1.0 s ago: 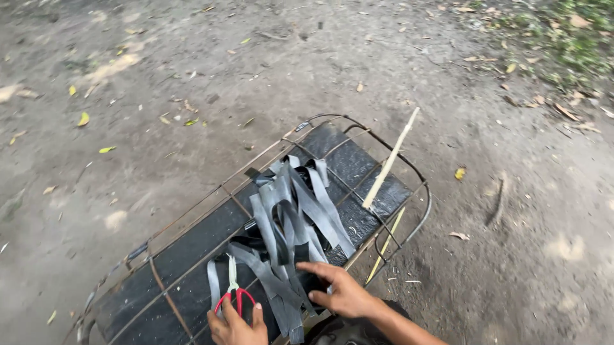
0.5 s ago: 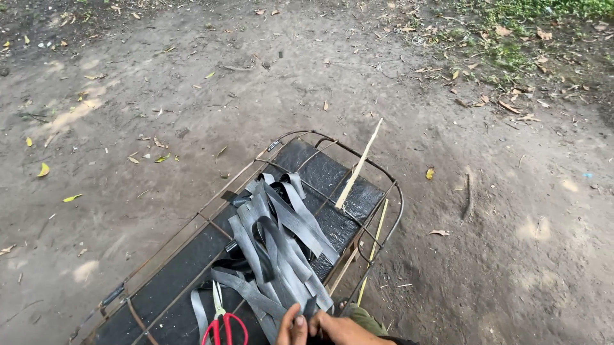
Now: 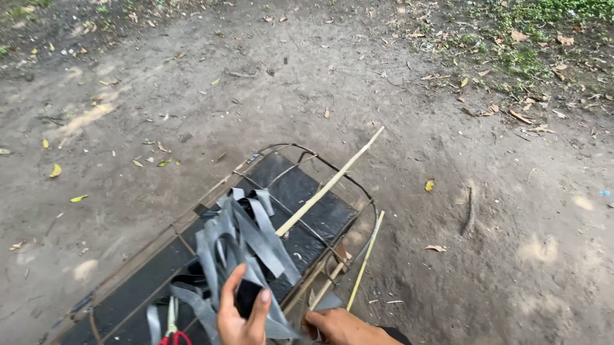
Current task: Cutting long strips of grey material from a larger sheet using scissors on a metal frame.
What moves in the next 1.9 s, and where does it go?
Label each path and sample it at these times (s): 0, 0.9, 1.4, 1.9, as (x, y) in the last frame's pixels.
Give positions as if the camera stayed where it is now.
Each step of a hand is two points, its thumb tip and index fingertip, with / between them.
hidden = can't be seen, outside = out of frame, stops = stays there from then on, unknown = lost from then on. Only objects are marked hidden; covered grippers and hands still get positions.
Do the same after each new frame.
long pale bamboo strip: (329, 185) (352, 187) (434, 164) (410, 275)
left hand: (265, 292)/(243, 268) (324, 241)/(314, 255) unknown
right hand: (308, 344)/(313, 335) (374, 301)/(374, 300) (392, 244)/(378, 240) (392, 288)/(383, 305)

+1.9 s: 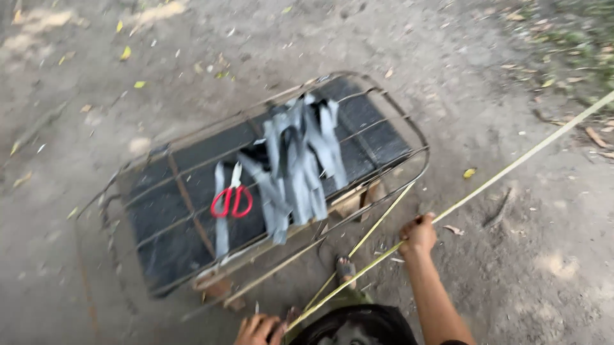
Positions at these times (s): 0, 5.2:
long pale bamboo strip: (451, 209) (424, 181)
left hand: (276, 317)/(286, 314) (234, 296)/(238, 294)
right hand: (432, 212)/(420, 222) (384, 194)/(382, 195)

